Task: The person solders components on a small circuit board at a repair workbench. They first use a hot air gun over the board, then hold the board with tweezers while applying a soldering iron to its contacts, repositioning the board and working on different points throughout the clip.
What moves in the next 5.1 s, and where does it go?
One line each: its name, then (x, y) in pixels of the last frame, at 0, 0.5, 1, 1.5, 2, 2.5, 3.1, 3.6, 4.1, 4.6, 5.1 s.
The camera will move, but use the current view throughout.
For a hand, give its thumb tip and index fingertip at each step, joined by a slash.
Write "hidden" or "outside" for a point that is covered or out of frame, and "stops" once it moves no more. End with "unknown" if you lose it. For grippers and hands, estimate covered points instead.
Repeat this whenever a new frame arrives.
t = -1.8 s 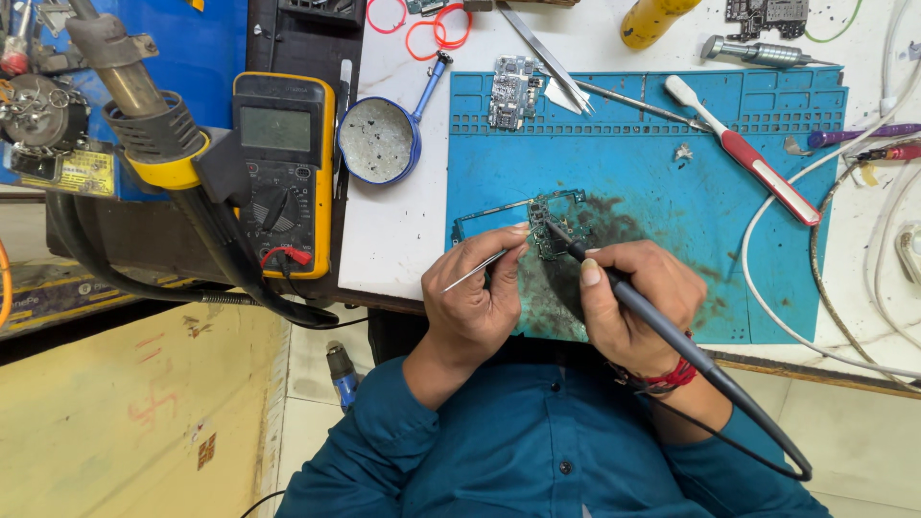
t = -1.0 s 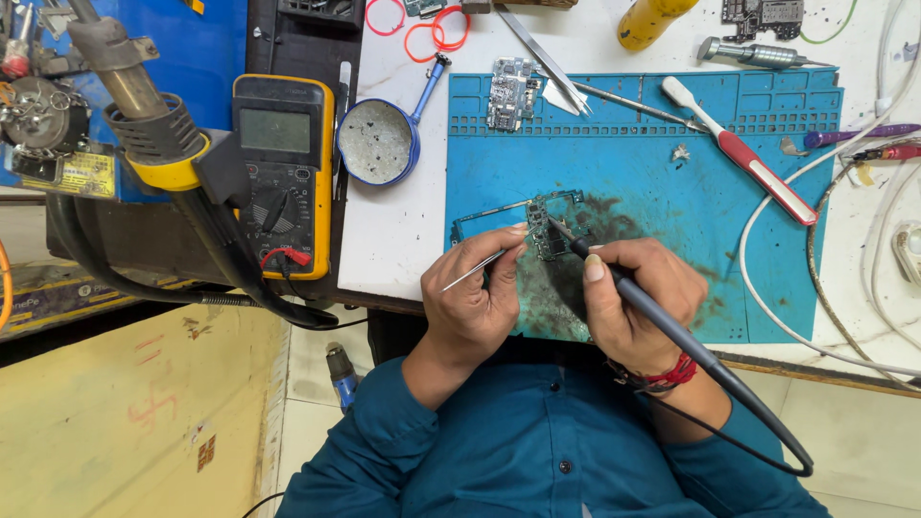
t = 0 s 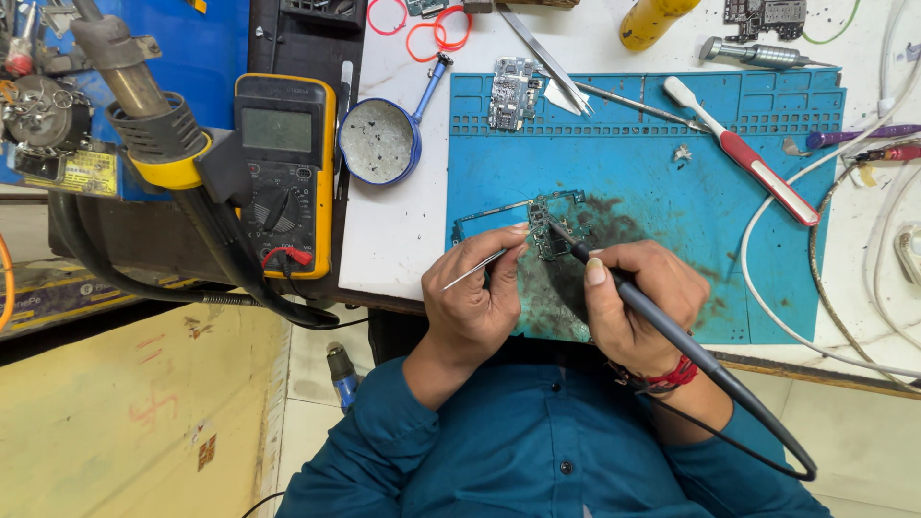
black soldering iron: (636, 301) (632, 301) (635, 301) (634, 300) (637, 300) (634, 300) (638, 296) (644, 297) (652, 299) (655, 289) (652, 287)
thin metal tweezers: (476, 269) (476, 268) (477, 269) (477, 268) (480, 265) (486, 273) (482, 275) (488, 283) (492, 294) (495, 299) (487, 289)
left hand: (522, 243)/(518, 233) (522, 241)/(516, 234) (522, 240)/(516, 234) (522, 241)/(516, 232) (523, 240)/(522, 230) (530, 244)/(530, 232) (530, 246)/(527, 231) (534, 249)/(531, 239) (538, 256)/(539, 248) (537, 257)/(541, 250) (530, 251)/(530, 243)
right hand: (594, 256)/(603, 260) (590, 257)/(600, 259) (591, 258)/(601, 261) (588, 258)/(599, 260) (592, 258)/(602, 259) (591, 257)/(600, 259) (595, 254)/(603, 258) (599, 256)/(606, 260) (606, 258)/(615, 262) (612, 250)/(616, 254) (608, 247)/(611, 251)

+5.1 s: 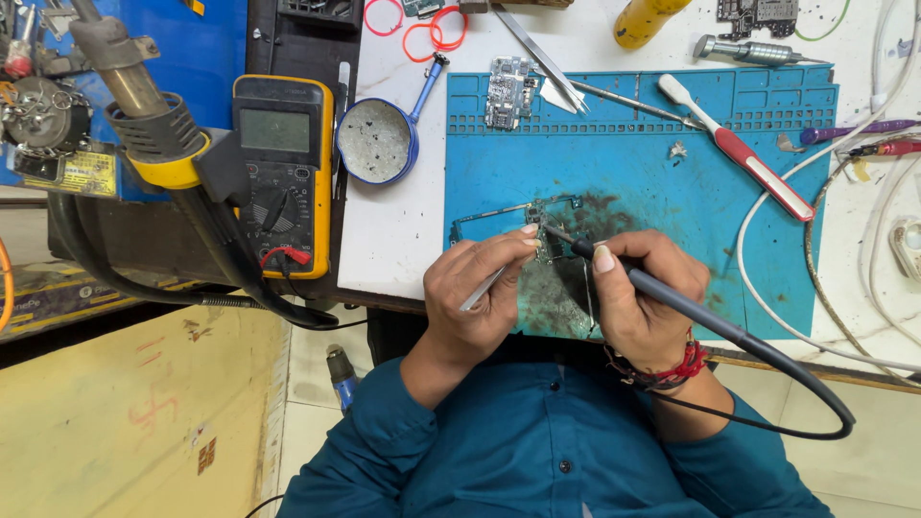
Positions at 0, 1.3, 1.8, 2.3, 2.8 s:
black soldering iron: (649, 285) (648, 290) (637, 303) (626, 313) (629, 312)
thin metal tweezers: (485, 288) (481, 278) (475, 271) stops
right hand: (604, 246)/(608, 250) (600, 248)/(604, 254) (587, 259)/(613, 245) (580, 270)/(595, 269) (584, 268)/(596, 268)

